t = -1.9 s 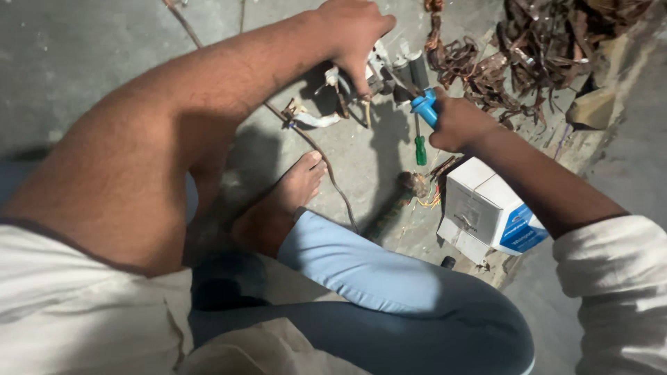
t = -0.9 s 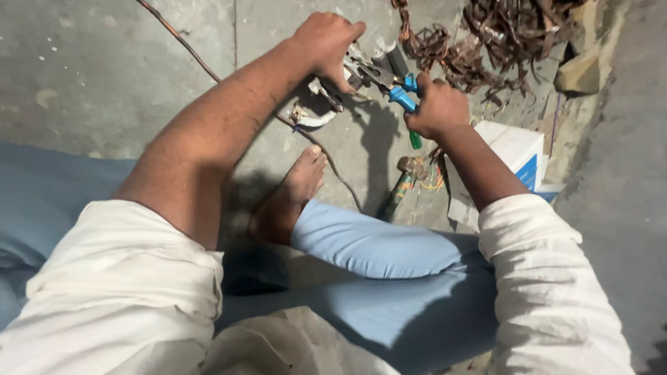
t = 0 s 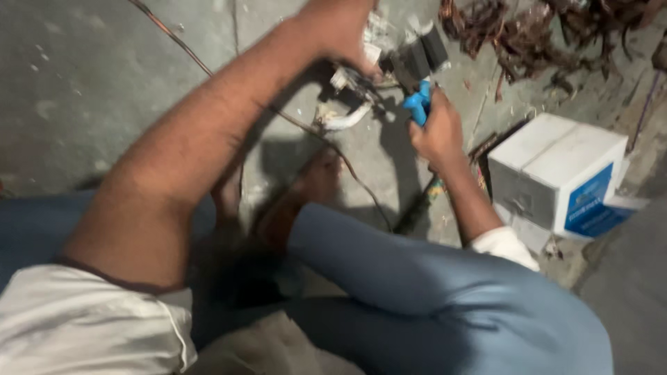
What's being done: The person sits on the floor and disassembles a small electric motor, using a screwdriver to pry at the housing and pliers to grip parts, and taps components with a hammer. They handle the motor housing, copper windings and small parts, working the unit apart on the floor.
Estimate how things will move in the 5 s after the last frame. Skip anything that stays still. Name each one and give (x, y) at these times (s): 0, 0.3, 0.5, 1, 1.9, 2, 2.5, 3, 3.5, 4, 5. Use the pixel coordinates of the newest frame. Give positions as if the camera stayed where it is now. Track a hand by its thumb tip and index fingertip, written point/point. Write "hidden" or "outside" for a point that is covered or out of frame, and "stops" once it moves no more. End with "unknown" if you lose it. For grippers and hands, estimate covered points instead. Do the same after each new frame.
small metal electric motor: (356, 50) (371, 46) (370, 45) (370, 46) (365, 47) (366, 49) (367, 46) (375, 48) (376, 47) (371, 58) (370, 59)
blue-handled pliers: (417, 99) (408, 142) (478, 130) (455, 131) (396, 94) (422, 137) (401, 89) (413, 135) (410, 114) (376, 139) (351, 131)
left hand: (375, 82)/(370, 14) (375, 80)/(375, 9) (373, 76)/outside (367, 77)/(371, 7) (365, 76)/(363, 7) (364, 78)/(362, 10) (367, 78)/(365, 8) (369, 78)/(367, 11) (384, 72)/(363, 5) (343, 27)/(315, 8) (354, 30)/(351, 19)
right hand: (412, 133)/(424, 116) (401, 131)/(410, 118) (443, 131)/(451, 133) (427, 114)/(443, 105) (378, 123)/(384, 110) (394, 126)/(405, 111) (387, 119)/(398, 111) (391, 125)/(395, 119) (396, 145)/(387, 126) (388, 176)/(356, 143) (355, 153)/(335, 144)

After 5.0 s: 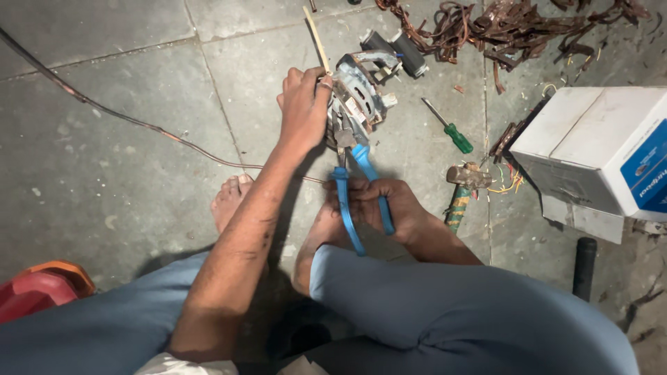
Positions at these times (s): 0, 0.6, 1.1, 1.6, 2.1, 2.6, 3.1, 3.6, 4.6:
small metal electric motor: (352, 99) (347, 106) (347, 107) (333, 107) (338, 117) (358, 119) (365, 128) (362, 128) (335, 110)
blue-handled pliers: (352, 169) (352, 170) (354, 168) (397, 173) (411, 132) (435, 153) (448, 173) (446, 186) (426, 147)
black cylindrical capacitor: (379, 48) (379, 48) (379, 48) (371, 60) (365, 64) (360, 68) stops
left hand: (328, 81)/(326, 71) (317, 109)/(309, 78) (346, 157)/(313, 86) (345, 141)/(304, 72) (361, 138)/(326, 66) (377, 152)/(372, 73) (378, 128)/(387, 90) (377, 126)/(393, 98) (332, 117)/(322, 79)
right hand: (360, 188)/(341, 185) (362, 198)/(343, 196) (360, 191)/(336, 192) (410, 205)/(393, 190) (434, 153)/(439, 102) (454, 176)/(463, 143) (464, 193)/(477, 177) (455, 197)/(466, 194) (423, 175)/(430, 157)

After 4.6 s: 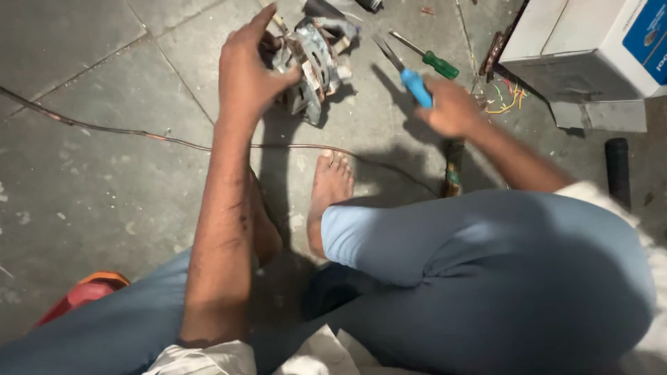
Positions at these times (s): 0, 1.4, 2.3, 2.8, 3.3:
small metal electric motor: (300, 65) (276, 60) (225, 77) (281, 73) (283, 65)
blue-handled pliers: (411, 80) (417, 144) stops
green-handled screwdriver: (426, 55) (446, 58) hidden hidden hidden
left hand: (299, 73)/(277, 33) (291, 105)/(266, 7) (252, 101)/(190, 30) (296, 97)/(250, 50) (303, 75)/(240, 38)
right hand: (419, 116)/(423, 95) (457, 69)/(465, 56) (216, 62)/(184, 16) (202, 79)/(165, 71) (200, 70)/(200, 62)

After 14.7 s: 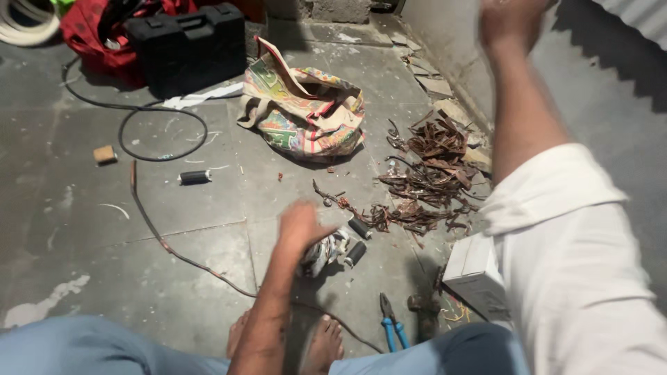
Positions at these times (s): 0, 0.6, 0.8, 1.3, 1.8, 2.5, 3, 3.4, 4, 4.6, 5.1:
small metal electric motor: (323, 250) (313, 251) (313, 251) (313, 251) (313, 251) (308, 247) (311, 245) (310, 251) (307, 248) stops
green-handled screwdriver: hidden (418, 174) (412, 180) (392, 198) (372, 216) (378, 216) (337, 269) (326, 271) (327, 253) (324, 243) (324, 248)
left hand: (341, 236)/(319, 214) outside/(490, 311) outside/(485, 322) outside (439, 307)/(453, 273) (332, 256)/(293, 235) (324, 257)/(298, 221) (325, 253)/(307, 229) (324, 251)/(303, 222) stops

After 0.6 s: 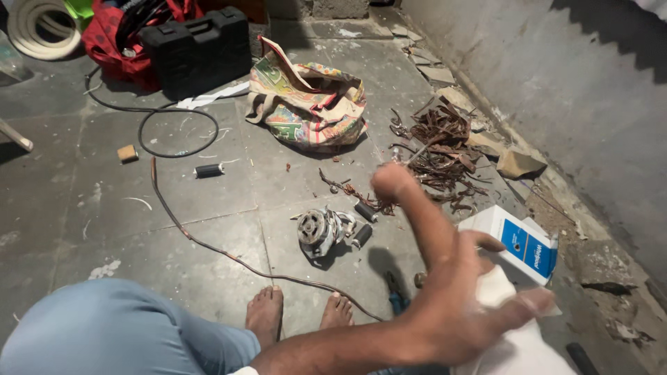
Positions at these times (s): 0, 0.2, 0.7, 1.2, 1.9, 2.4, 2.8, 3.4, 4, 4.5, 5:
green-handled screwdriver: (419, 153) (413, 159) (394, 177) (376, 195) (381, 194) (345, 248) (334, 249) (335, 234) (331, 224) (331, 228) (330, 231)
left hand: (535, 326)/(478, 256) (529, 340)/(477, 271) (543, 349)/(545, 331) (433, 258)/(447, 230) (339, 236)/(302, 217) (332, 236)/(306, 203) (333, 232)/(315, 211) stops
right hand: (381, 185)/(386, 186) (393, 183)/(402, 184) (436, 157)/(444, 156) (394, 175)/(388, 182) (399, 182)/(396, 189) (345, 252)/(345, 241) (334, 254)/(332, 239) (338, 238)/(334, 229) (336, 229)/(330, 222) (337, 236)/(332, 228) (336, 238)/(333, 229)

